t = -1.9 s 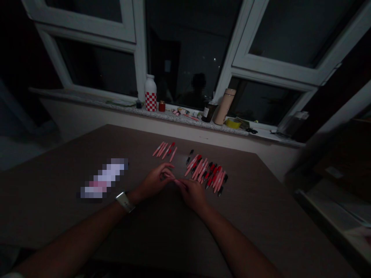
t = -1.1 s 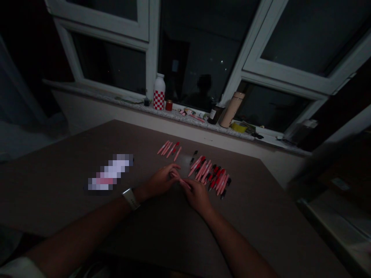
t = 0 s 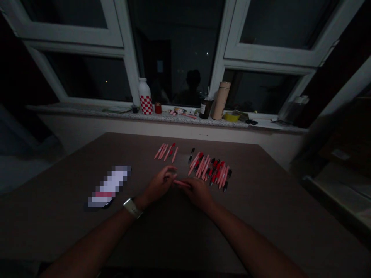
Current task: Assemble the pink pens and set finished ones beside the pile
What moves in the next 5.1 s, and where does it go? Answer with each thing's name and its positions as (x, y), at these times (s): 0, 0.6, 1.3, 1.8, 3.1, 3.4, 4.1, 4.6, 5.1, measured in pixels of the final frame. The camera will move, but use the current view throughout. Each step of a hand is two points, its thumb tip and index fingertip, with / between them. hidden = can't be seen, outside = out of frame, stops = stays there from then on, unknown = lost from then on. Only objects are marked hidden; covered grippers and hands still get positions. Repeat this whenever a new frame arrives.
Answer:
pink pen: (179, 182) (180, 179) (182, 180) (178, 180) (180, 178) (176, 161) (172, 152) stops
left hand: (177, 175)/(176, 170) (176, 175)/(175, 169) (176, 175)/(176, 173) (176, 175)/(176, 168) (175, 178)/(176, 178) (169, 167)/(169, 169) (173, 154)/(172, 151) (174, 152)/(172, 149) (187, 161)/(185, 163)
right hand: (180, 186)/(179, 183) (183, 181)/(181, 185) (181, 182)/(180, 182) (182, 182)/(179, 187) (184, 179)/(185, 176) (188, 173)/(190, 168) (187, 175)/(189, 170) stops

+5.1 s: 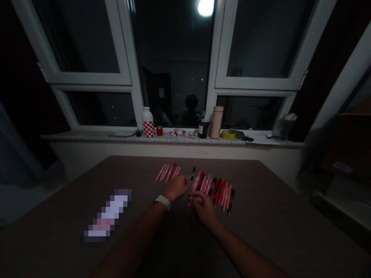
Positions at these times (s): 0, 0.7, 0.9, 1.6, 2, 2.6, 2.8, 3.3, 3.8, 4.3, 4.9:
pink pen barrel: hidden hidden (195, 179) (198, 194) (197, 196) (199, 193) stops
left hand: (189, 182)/(187, 184) (194, 194)/(190, 193) (189, 188)/(186, 191) (178, 196)/(177, 199) (176, 194)/(174, 203) (177, 194)/(176, 196) (176, 194)/(175, 197) (177, 193)/(173, 199) (173, 189)/(174, 199) (175, 191)/(174, 198) (176, 192)/(175, 200)
right hand: (190, 197)/(190, 195) (191, 195)/(191, 197) (191, 195)/(192, 197) (196, 190)/(195, 201) (194, 192)/(194, 202) (198, 188)/(197, 200) stops

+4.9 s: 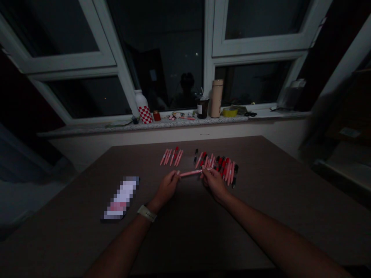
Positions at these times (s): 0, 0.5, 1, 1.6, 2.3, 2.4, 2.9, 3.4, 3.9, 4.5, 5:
left hand: (180, 172)/(180, 180) (180, 172)/(180, 182) (181, 172)/(181, 182) (179, 171)/(180, 178) (176, 169)/(177, 176) (176, 169)/(177, 176) (179, 171)/(180, 179) (174, 169)/(175, 177) (173, 173)/(174, 175) (176, 177)/(178, 178) (174, 179)/(177, 178)
right hand: (203, 166)/(202, 176) (203, 166)/(202, 176) (202, 166)/(202, 176) (205, 164)/(202, 174) (210, 164)/(207, 168) (210, 164)/(206, 168) (206, 165)/(202, 170) (211, 163)/(210, 167) (211, 163)/(210, 168) (208, 165)/(207, 168) (207, 166)/(206, 169)

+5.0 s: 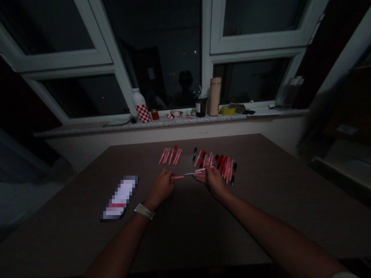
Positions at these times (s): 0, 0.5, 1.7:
left hand: (173, 178)/(176, 177) (183, 180)/(187, 173) (181, 177)/(183, 176)

